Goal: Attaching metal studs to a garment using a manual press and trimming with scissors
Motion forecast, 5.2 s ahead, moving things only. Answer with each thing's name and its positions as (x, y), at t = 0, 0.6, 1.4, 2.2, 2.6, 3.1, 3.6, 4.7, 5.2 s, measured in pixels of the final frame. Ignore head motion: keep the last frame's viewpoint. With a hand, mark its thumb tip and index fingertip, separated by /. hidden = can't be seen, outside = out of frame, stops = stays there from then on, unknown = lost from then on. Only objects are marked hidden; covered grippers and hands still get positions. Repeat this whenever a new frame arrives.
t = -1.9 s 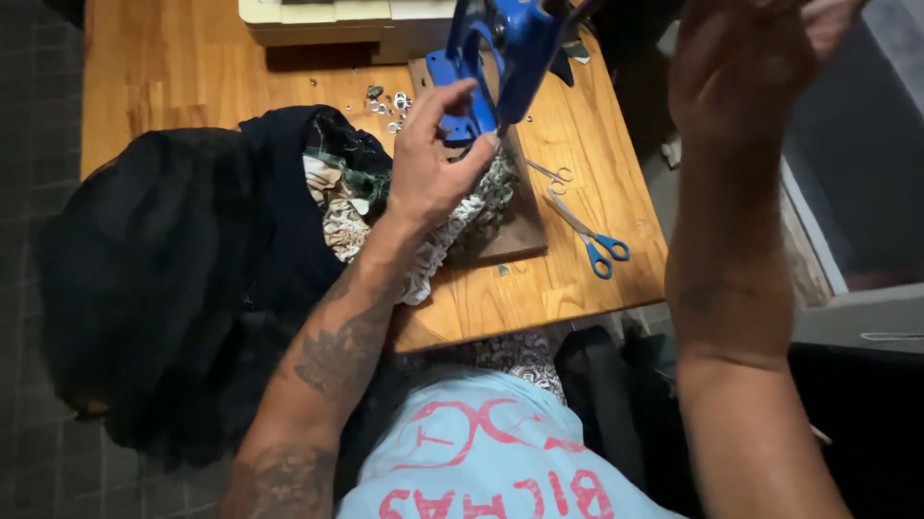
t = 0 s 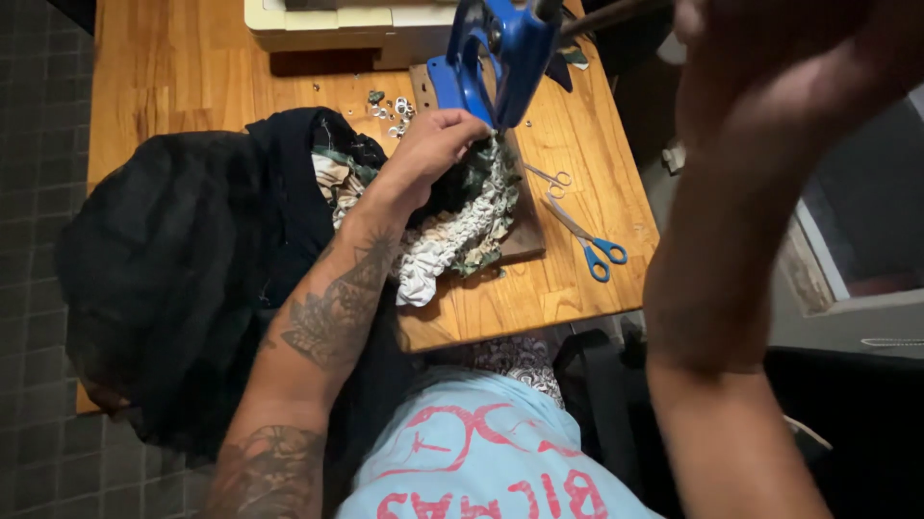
green and white ruffled garment: (465, 223) (475, 218) (467, 221) (464, 217) (465, 217) (459, 220) (455, 234) (486, 275) (517, 269)
blue hand press with lever: (502, 61) outside outside (496, 42) (498, 45) (511, 104) stops
left hand: (490, 130)/(483, 143) (491, 130)/(490, 137) (493, 130)/(489, 135) (486, 132)/(486, 134) (488, 130)/(486, 132) (481, 130)/(481, 127) (462, 164)/(462, 159) (509, 245)/(513, 242) (498, 266)/(490, 237)
right hand: (900, 8)/outside (860, 125)/(762, 113) (892, 135)/(743, 145) outside outside (605, 100)/(608, 68) (500, 222)/(504, 203) (534, 257)/(531, 245) (571, 244)/(562, 238)

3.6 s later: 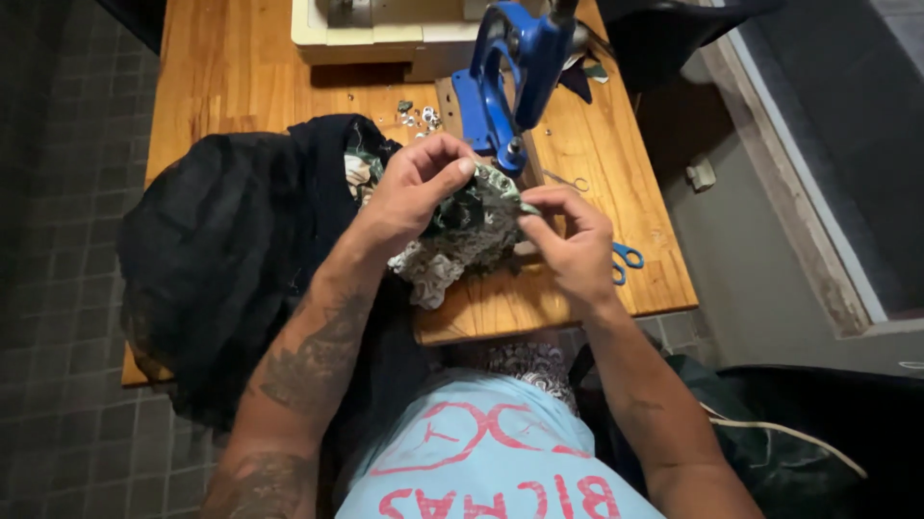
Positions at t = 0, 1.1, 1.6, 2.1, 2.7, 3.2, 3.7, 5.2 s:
green and white ruffled garment: (469, 228) (498, 269) (528, 265) (513, 264) (510, 262) (505, 263) (493, 258) (439, 281)
left hand: (478, 163)/(478, 159) (520, 239)/(524, 237) (510, 261)/(503, 232) (492, 233)/(492, 233) (492, 227)/(492, 230) (519, 237)/(514, 227) (504, 219)/(500, 218) (452, 255)/(454, 252)
right hand: (513, 218)/(517, 200) (544, 253)/(542, 243) (581, 242)/(573, 238) (582, 234)/(572, 246) (557, 231)/(555, 229) (550, 232)/(547, 230) (548, 226)/(545, 227) (425, 124)/(430, 123)

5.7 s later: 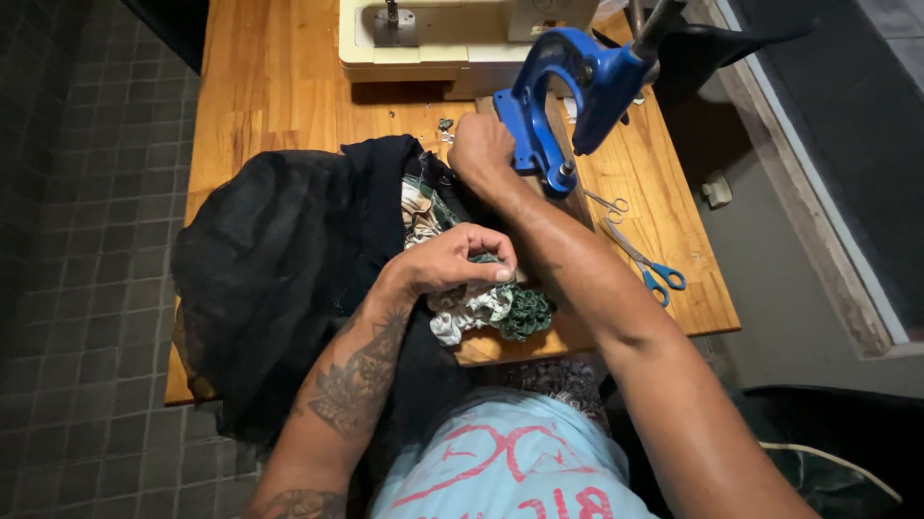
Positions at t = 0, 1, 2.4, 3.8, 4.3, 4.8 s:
green and white ruffled garment: (494, 306) (494, 303) (499, 302) (531, 275) (566, 266) (564, 256)
left hand: (513, 279)/(512, 277) (506, 283)/(506, 277) (509, 277)/(509, 273) (557, 214)/(552, 210) (591, 213)/(589, 208) (580, 211)/(576, 205)
right hand: (461, 147)/(467, 143) (485, 180)/(489, 172) (574, 167)/(582, 160) (563, 259)/(574, 229) (623, 232)/(611, 214) (627, 220)/(616, 214)

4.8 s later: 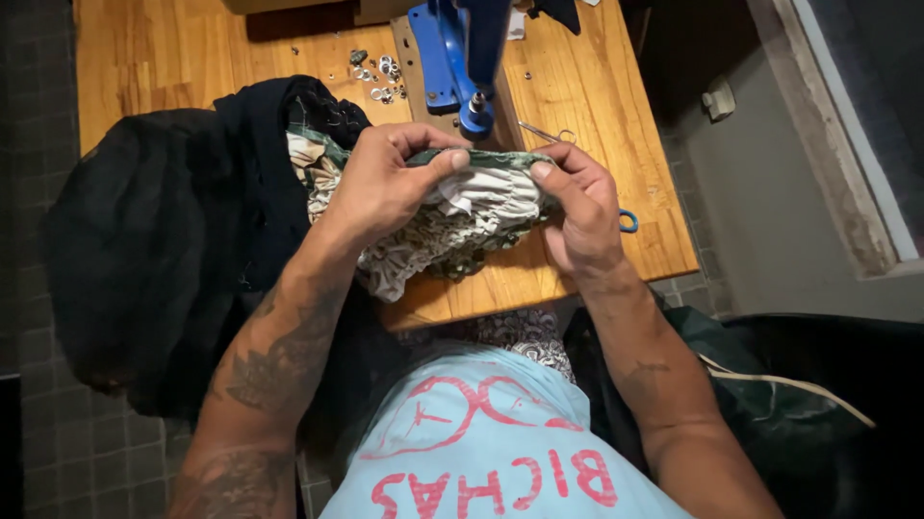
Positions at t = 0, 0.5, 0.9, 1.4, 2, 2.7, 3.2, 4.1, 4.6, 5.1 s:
green and white ruffled garment: (462, 216) (456, 211) (455, 208) (445, 202) (454, 181) (460, 182) (458, 179) (463, 186) (464, 192) (472, 191)
left hand: (471, 162)/(470, 153) (470, 132)/(467, 143) (464, 136)/(478, 138) (469, 138)/(467, 128) (468, 94)/(464, 103) (468, 99)/(466, 108) (469, 107)/(466, 109) (462, 108)/(460, 116) (463, 110)/(460, 108) (472, 109)/(479, 84)
right hand: (533, 168)/(525, 159) (523, 155)/(529, 145) (504, 137)/(503, 130) (486, 135)/(491, 127) (517, 103)/(514, 102) (518, 96)/(504, 100) (519, 90)/(509, 99) (500, 105)/(498, 108) (508, 109)/(505, 123) (494, 113)/(501, 126)

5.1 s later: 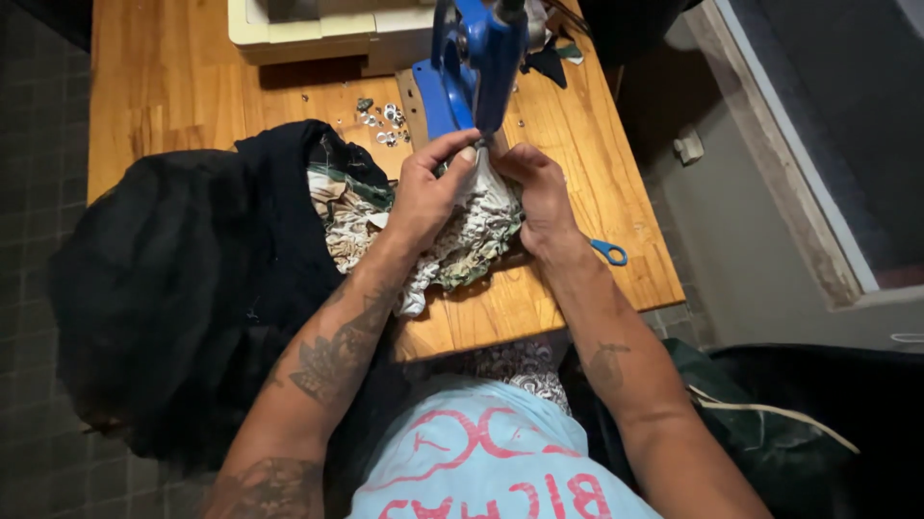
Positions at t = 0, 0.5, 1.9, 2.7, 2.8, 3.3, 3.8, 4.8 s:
right hand: (493, 158)/(500, 169) (490, 160)/(497, 170) (485, 146)/(484, 142) (479, 155)/(481, 158) (478, 154)/(481, 157) (481, 156)/(484, 162) (493, 163)/(495, 168) (618, 153)/(624, 161)

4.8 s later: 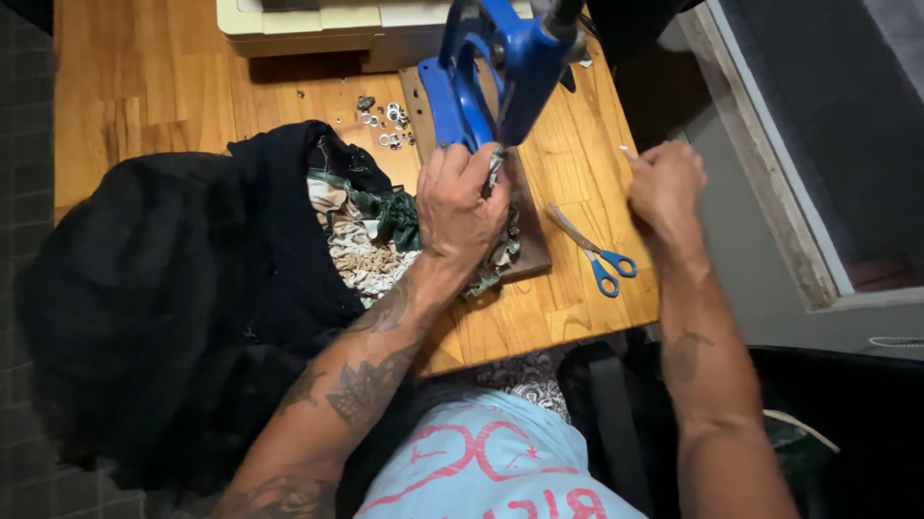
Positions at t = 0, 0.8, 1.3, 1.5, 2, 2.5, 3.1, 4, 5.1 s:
green and white ruffled garment: (497, 242) (492, 250) (495, 246) (494, 248) (493, 251) stops
small silver scissors: (628, 153) (528, 187) (532, 181) (531, 173) (529, 163) (524, 154) (513, 184) (518, 181) (528, 167)
right hand: (628, 160)/(633, 168) (540, 218)/(520, 175) (552, 177)/(515, 185) (553, 163)/(515, 178) (552, 147)/(521, 166) (545, 125)/(518, 165) (516, 203)/(498, 189) (530, 189)/(498, 181) (556, 159)/(511, 170)

